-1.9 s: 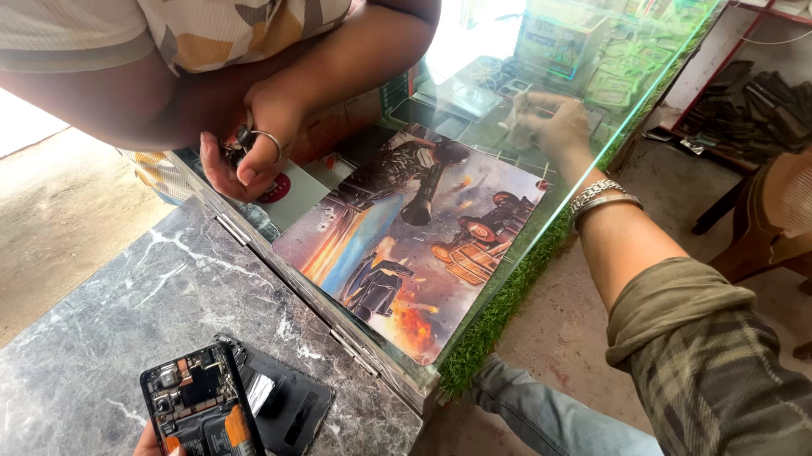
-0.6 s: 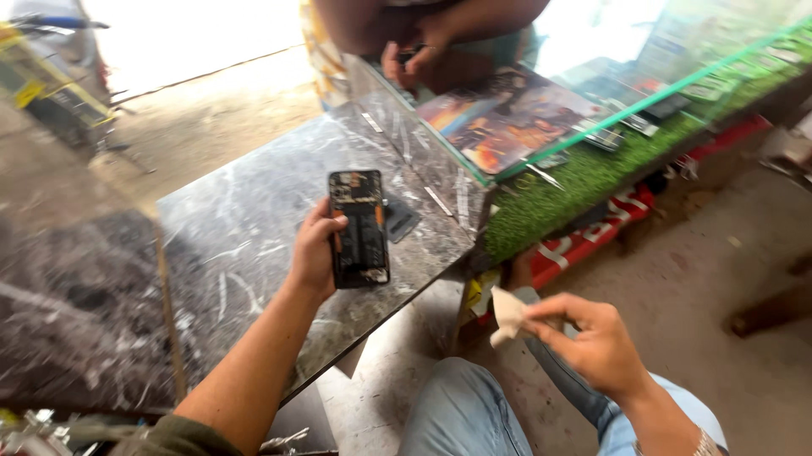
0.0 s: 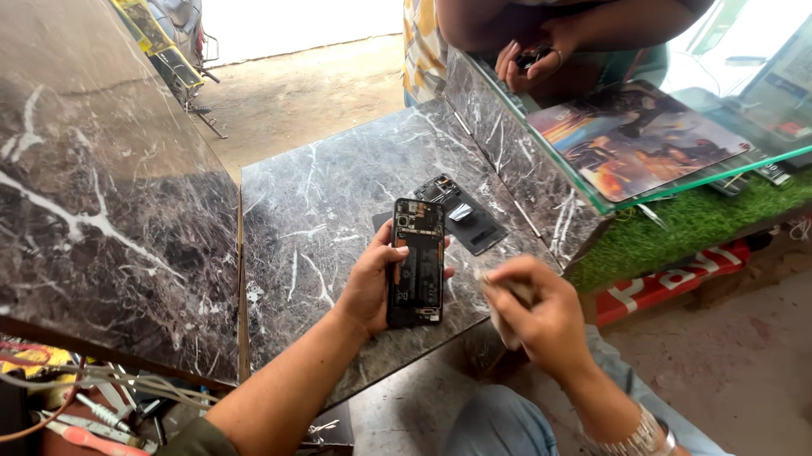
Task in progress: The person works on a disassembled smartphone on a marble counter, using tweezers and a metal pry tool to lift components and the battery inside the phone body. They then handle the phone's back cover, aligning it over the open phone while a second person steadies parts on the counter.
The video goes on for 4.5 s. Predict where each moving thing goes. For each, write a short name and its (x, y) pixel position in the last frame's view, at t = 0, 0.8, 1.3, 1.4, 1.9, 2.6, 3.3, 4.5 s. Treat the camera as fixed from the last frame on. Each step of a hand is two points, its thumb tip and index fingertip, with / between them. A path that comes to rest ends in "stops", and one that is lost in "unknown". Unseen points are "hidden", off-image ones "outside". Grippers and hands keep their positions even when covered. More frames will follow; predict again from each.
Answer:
small beige cleaning cloth: (504, 304) hidden hidden hidden hidden (449, 221) hidden (445, 229)
left hand: (405, 249)/(418, 215) (400, 238)/(430, 217) (403, 240)/(428, 215) (405, 240)/(432, 216) (405, 240)/(430, 217) (401, 237)/(434, 221) stops
right hand: (491, 292)/(494, 279) (433, 234)/(427, 219) (433, 237)/(427, 222) (435, 235)/(427, 220) (437, 238)/(428, 226) (460, 225)/(452, 219) (445, 231)/(433, 222) (457, 231)/(448, 226)

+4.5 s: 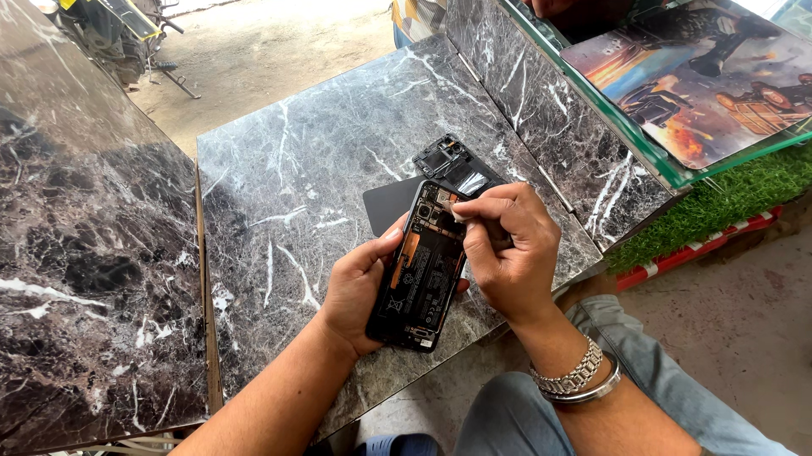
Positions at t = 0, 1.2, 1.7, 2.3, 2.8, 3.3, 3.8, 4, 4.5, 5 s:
small beige cleaning cloth: (458, 213) hidden hidden hidden (447, 218) (474, 195) (460, 191) (459, 192) (537, 179) (688, 310)
left hand: (398, 231)/(441, 205) (395, 230)/(433, 202) (395, 230)/(433, 200) (394, 227)/(434, 200) (397, 232)/(436, 206) (394, 229)/(441, 207) (401, 233)/(449, 206) (404, 232)/(452, 206) (378, 218)/(446, 203) (379, 222)/(440, 207)
right hand: (474, 215)/(463, 210) (458, 231)/(438, 219) (453, 226)/(439, 210) (452, 231)/(438, 220) (462, 223)/(450, 209) (484, 205)/(479, 193) (474, 196)/(463, 192) (477, 195)/(466, 193) (556, 186)/(566, 173) (718, 295)/(734, 279)

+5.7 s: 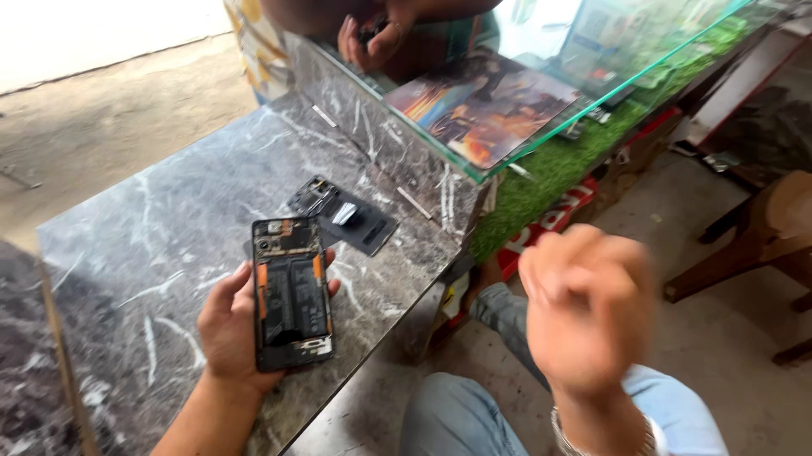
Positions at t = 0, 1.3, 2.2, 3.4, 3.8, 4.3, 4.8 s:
opened smartphone with exposed battery: (292, 293) (293, 292) (271, 282) (279, 287) stops
metal tweezers: (518, 168) (518, 168) (517, 179) (368, 251) (361, 265) stops
left hand: (243, 267)/(306, 240) (244, 262)/(304, 237) (268, 289)/(245, 231) (278, 278)/(247, 240) stops
right hand: (611, 289)/(596, 292) (582, 397)/(565, 400) (523, 185)/(517, 169) (330, 243)/(328, 235) (326, 270)/(323, 257) (329, 270)/(326, 261) (324, 272)/(320, 263)

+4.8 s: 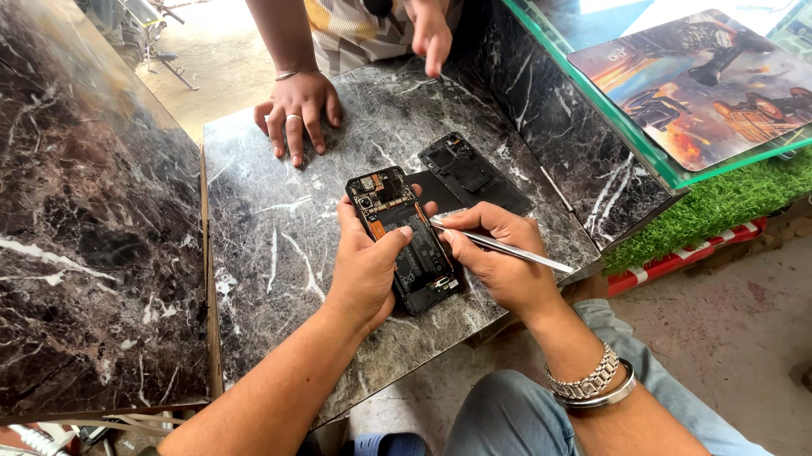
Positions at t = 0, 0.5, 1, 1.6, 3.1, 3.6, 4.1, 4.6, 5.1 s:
opened smartphone with exposed battery: (402, 239) (407, 241) (410, 240) (415, 243) (417, 246) (405, 239) (413, 244) (410, 241) (417, 247)
metal tweezers: (505, 248) (503, 251) (511, 247) (524, 225) (522, 201) (510, 209) (521, 205) (517, 208) (529, 205)
left hand: (407, 232)/(379, 184) (411, 235)/(382, 185) (408, 229)/(400, 183) (415, 235)/(406, 181) (420, 242)/(408, 185) (404, 232)/(403, 178) (414, 239)/(409, 181) (411, 236)/(406, 180) (419, 241)/(414, 184)
right hand: (449, 237)/(445, 227) (446, 235)/(439, 226) (455, 230)/(449, 220) (474, 217)/(482, 221) (489, 209)/(495, 197) (488, 217)/(482, 203) (493, 204)/(493, 206) (486, 217)/(488, 212) (498, 203)/(495, 199)

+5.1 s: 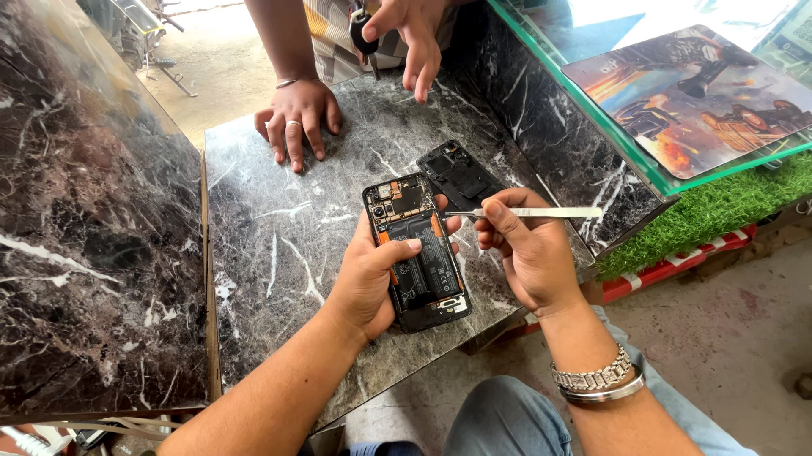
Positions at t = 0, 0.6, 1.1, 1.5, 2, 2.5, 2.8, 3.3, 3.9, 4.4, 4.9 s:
opened smartphone with exposed battery: (416, 252) (414, 259) (415, 266) (411, 263) (425, 243) (457, 219) (456, 221) (405, 217) (374, 211) (375, 213) (382, 217)
metal tweezers: (525, 212) (515, 225) (505, 237) (530, 224) (487, 241) (532, 225) (531, 228) (540, 234) (523, 248) stops
left hand: (418, 246)/(413, 190) (418, 231)/(401, 191) (423, 238)/(423, 240) (408, 239)/(407, 242) (380, 223)/(389, 222) (370, 218)/(331, 181) (412, 227)/(408, 192) (423, 233)/(396, 194) (399, 222)/(385, 193) (402, 225)/(374, 181) (410, 230)/(380, 182)
right hand: (495, 209)/(492, 205) (478, 232)/(479, 216) (459, 246)/(459, 234) (487, 225)/(485, 213) (440, 247)/(456, 219) (481, 222)/(502, 195) (481, 227)/(504, 198) (516, 201)/(493, 193) (474, 225)/(467, 211) (470, 236)/(469, 226) (467, 232)/(465, 225)

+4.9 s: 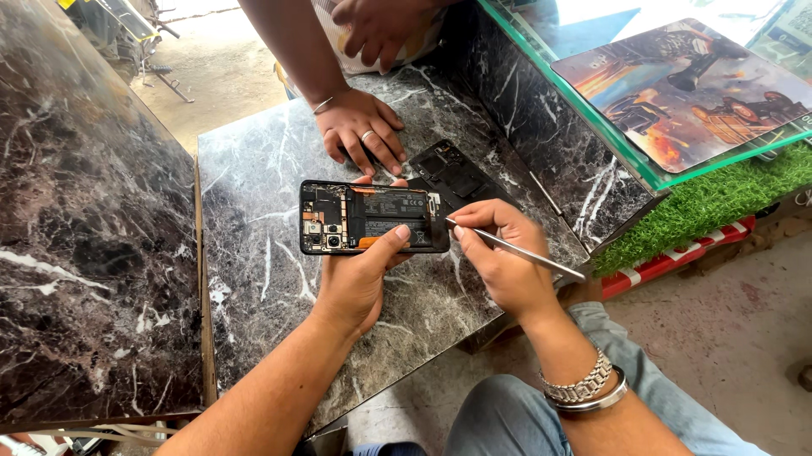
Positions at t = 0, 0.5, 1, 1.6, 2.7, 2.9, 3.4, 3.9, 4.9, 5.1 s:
opened smartphone with exposed battery: (374, 218) (381, 225) (383, 231) (393, 230) (402, 265) (409, 289) (411, 287) (414, 287) stops
metal tweezers: (516, 248) (517, 251) (527, 244) (547, 238) (560, 256) (556, 250) (526, 255) (531, 253) (518, 262) (516, 262)
left hand: (402, 231)/(372, 183) (409, 238)/(379, 190) (406, 237)/(386, 194) (412, 240)/(396, 189) (335, 192)/(436, 213) (364, 199)/(448, 220) (371, 202)/(447, 201) (376, 204)/(447, 205) (380, 203)/(450, 222) (381, 205)/(451, 237)
right hand: (460, 231)/(458, 224) (462, 224)/(461, 219) (469, 218)/(469, 211) (494, 214)/(503, 205) (510, 217)/(493, 202) (545, 207)/(495, 206) (477, 228)/(474, 219) (478, 232)/(483, 219) (463, 233)/(466, 232) (464, 231)/(466, 231)

